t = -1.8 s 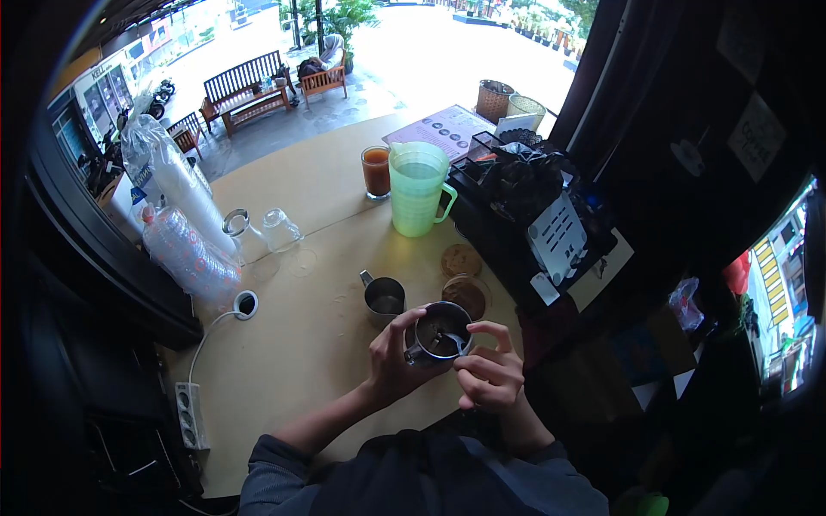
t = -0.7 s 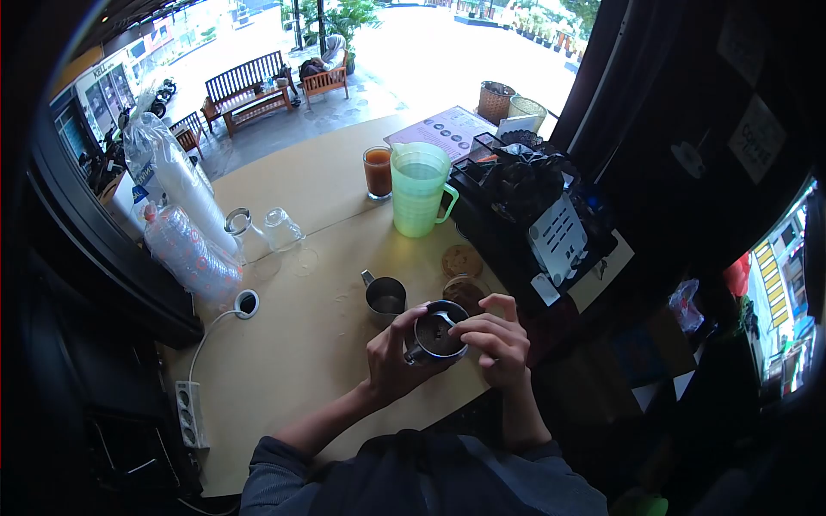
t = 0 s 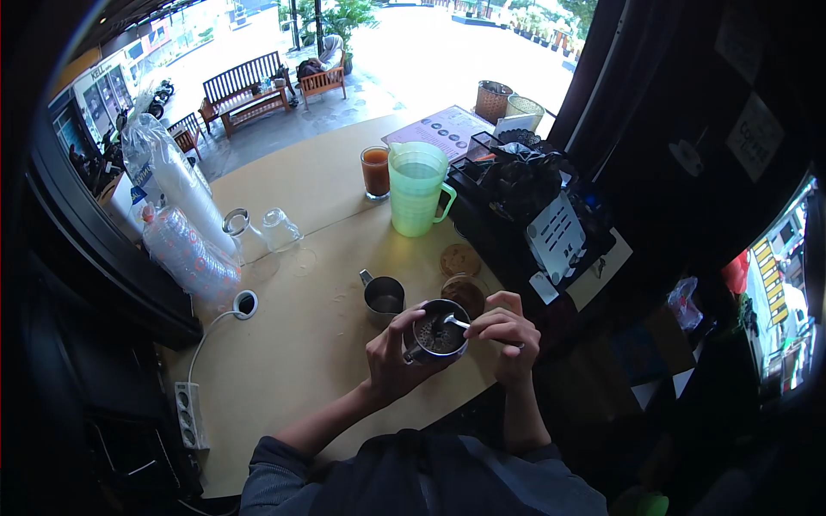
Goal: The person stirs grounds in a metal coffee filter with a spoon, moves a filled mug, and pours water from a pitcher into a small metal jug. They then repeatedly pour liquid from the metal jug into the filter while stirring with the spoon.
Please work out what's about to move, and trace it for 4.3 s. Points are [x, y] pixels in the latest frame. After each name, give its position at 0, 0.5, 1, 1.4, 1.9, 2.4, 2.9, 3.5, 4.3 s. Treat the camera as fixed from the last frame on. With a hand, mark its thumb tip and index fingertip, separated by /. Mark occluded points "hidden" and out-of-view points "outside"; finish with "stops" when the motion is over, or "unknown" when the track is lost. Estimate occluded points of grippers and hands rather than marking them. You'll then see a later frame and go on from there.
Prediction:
long metal spoon: [470, 326] [461, 323] [479, 305] stops
green plastic pitcher: [417, 188] [417, 188] [417, 188] [415, 183] [425, 201] [422, 202] [394, 201] [367, 216] [351, 230]
small metal jug: [383, 298] [383, 298] [383, 298] [377, 298] [356, 241] [355, 220] [343, 230] [328, 262] [320, 274]
left hand: [458, 352]/[421, 310] [456, 353]/[418, 309] [354, 261]/[364, 261] [370, 262]/[360, 280] [331, 216]/[326, 237] [324, 198]/[326, 222] [316, 204]/[313, 228] [312, 228]/[305, 248] [316, 240]/[306, 260]
right hand: [521, 351]/[483, 337] [517, 319]/[484, 317] [491, 201]/[475, 198] [446, 182]/[442, 201] [464, 183]/[464, 203] [458, 178]/[456, 196] [425, 174]/[424, 187] [391, 190]/[411, 196] [365, 203]/[387, 205]

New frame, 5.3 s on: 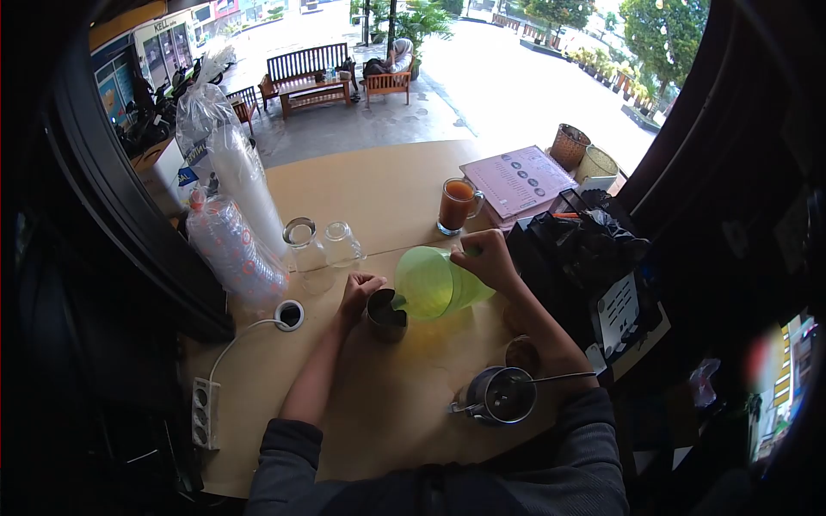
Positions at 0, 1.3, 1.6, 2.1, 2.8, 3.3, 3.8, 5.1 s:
green plastic pitcher: [440, 281] [440, 279] [440, 280] [436, 283] [435, 285] [440, 283] [447, 272] [515, 249]
small metal jug: [387, 313] [387, 315] [386, 314] [385, 315] [385, 315] [386, 315] [386, 314] [405, 312]
right hand: [451, 250]/[472, 255] [448, 248]/[455, 246] [447, 249]/[455, 248] [440, 253]/[448, 249] [437, 256]/[445, 253] [444, 251]/[451, 250] [467, 238]/[467, 242] [595, 291]/[579, 282]

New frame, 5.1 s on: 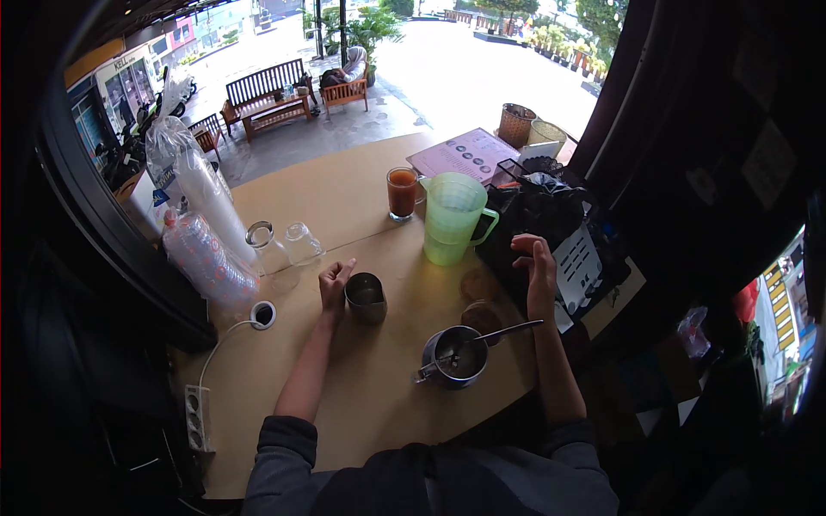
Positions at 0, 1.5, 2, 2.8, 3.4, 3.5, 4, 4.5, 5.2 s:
long metal spoon: [501, 332] [494, 355] [521, 332] [503, 333] [530, 329] [530, 333] [498, 356] stops
small metal jug: [365, 297] [369, 299] [369, 299] [369, 299] [369, 299] [369, 299] [369, 299] [368, 299] [406, 303]
left hand: [352, 262]/[347, 278] [462, 385]/[455, 323] [461, 385]/[454, 328] [461, 385]/[455, 328] [456, 390]/[441, 313] [434, 368]/[414, 304] [332, 284]/[341, 276] [335, 278]/[344, 264] [369, 268]/[382, 253]
right hand: [532, 243]/[518, 239] [508, 375]/[506, 372] [562, 364]/[552, 352] [520, 332]/[513, 332] [586, 340]/[570, 338] [594, 349]/[575, 343] [533, 376]/[525, 369] [522, 374]/[519, 368] [530, 364]/[521, 363]

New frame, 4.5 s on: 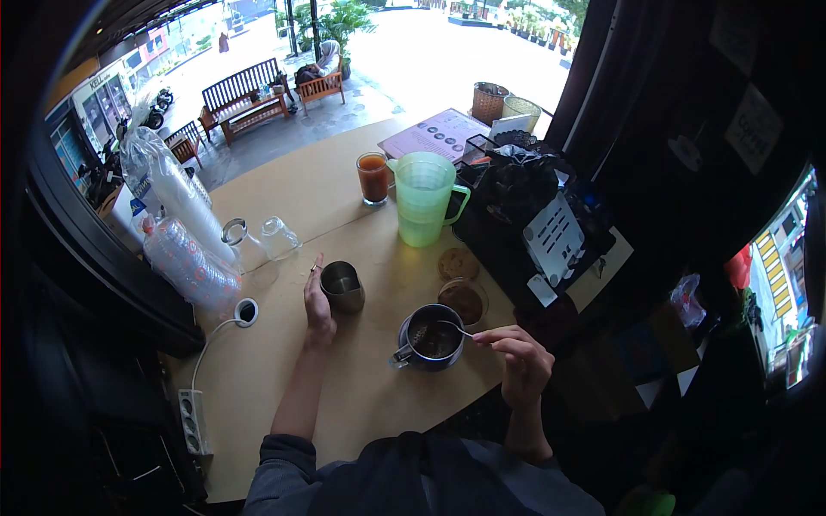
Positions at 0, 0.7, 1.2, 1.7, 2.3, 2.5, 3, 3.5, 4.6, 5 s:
long metal spoon: [470, 334] [472, 332] [472, 333] [475, 335] [461, 340] [454, 335] [458, 335] [455, 339] [444, 344] [458, 337]
small metal jug: [342, 285] [370, 284] [396, 286] [398, 285] [399, 288] [400, 286] [397, 284] [377, 289] [372, 306] [370, 300]
left hand: [311, 268]/[319, 253] [335, 253]/[350, 238] [362, 247]/[375, 227] [363, 247]/[380, 228] [364, 250]/[379, 231] [365, 249]/[380, 229] [363, 247]/[380, 228] [344, 255]/[363, 242] [349, 282]/[353, 278] [422, 363]/[421, 289]
right hand: [497, 350]/[493, 344] [505, 339]/[496, 338] [511, 340]/[496, 336] [512, 343]/[504, 342] [492, 359]/[474, 350] [506, 342]/[478, 341] [511, 341]/[483, 342] [491, 363]/[476, 353] [462, 396]/[459, 372] [464, 386]/[471, 363]

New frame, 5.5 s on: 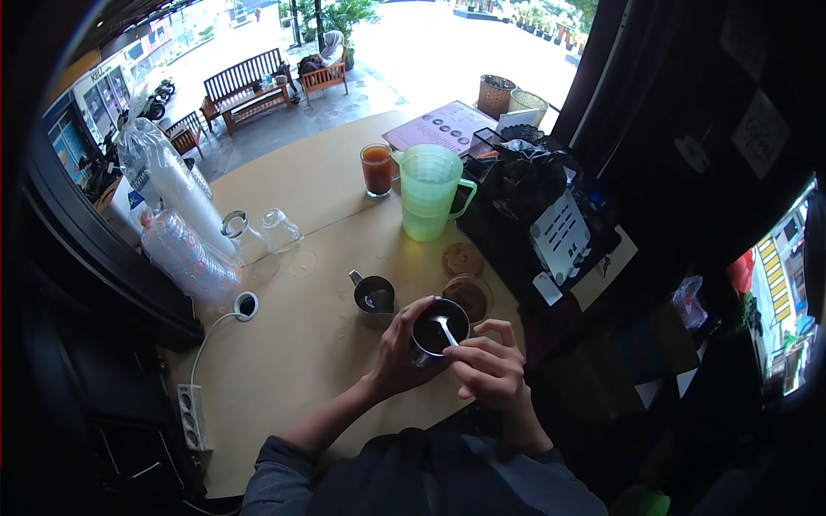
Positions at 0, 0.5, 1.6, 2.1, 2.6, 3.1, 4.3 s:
left hand: [456, 354]/[430, 297] [461, 347]/[416, 300] [458, 365]/[412, 298] [450, 366]/[430, 308] [442, 373]/[414, 302] [440, 367]/[425, 317] [448, 360]/[420, 320]
right hand: [447, 397]/[458, 369] [458, 388]/[461, 359] [494, 384]/[474, 354] [527, 362]/[484, 356] [436, 412]/[441, 374] [472, 401]/[462, 369] [440, 401]/[452, 374]

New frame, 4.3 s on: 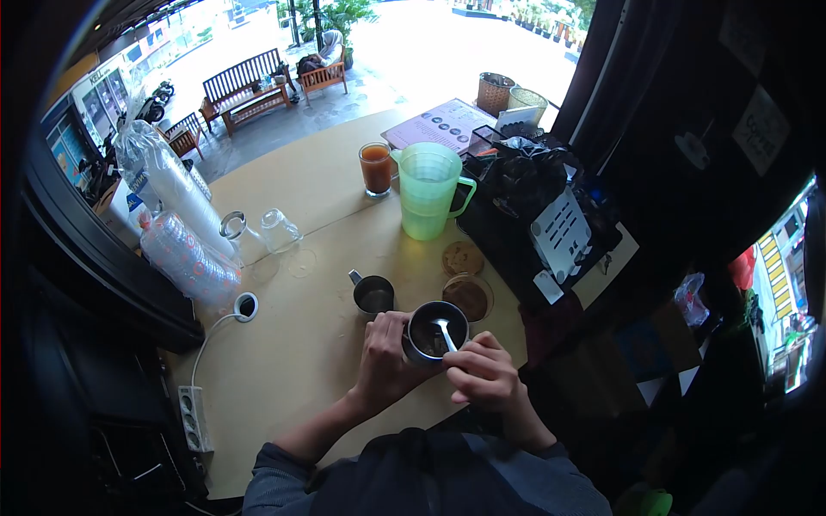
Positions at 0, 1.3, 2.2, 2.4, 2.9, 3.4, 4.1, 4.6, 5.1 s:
long metal spoon: [449, 341] [456, 330] [452, 350] [454, 343] [454, 339] [453, 340] [470, 339] [465, 330] [466, 329]
left hand: [448, 360]/[419, 320] [446, 368]/[421, 321] [451, 365]/[415, 323] [453, 362]/[413, 324] [451, 363]/[413, 321] [455, 366]/[411, 331] [451, 364]/[411, 330] [345, 281]/[359, 278] [358, 270]/[374, 268]
right hand: [440, 402]/[451, 375] [510, 363]/[479, 347] [482, 395]/[463, 368] [495, 387]/[470, 363] [524, 364]/[480, 347] [490, 388]/[466, 359] [533, 371]/[490, 353] [529, 357]/[490, 342] [533, 357]/[494, 340]

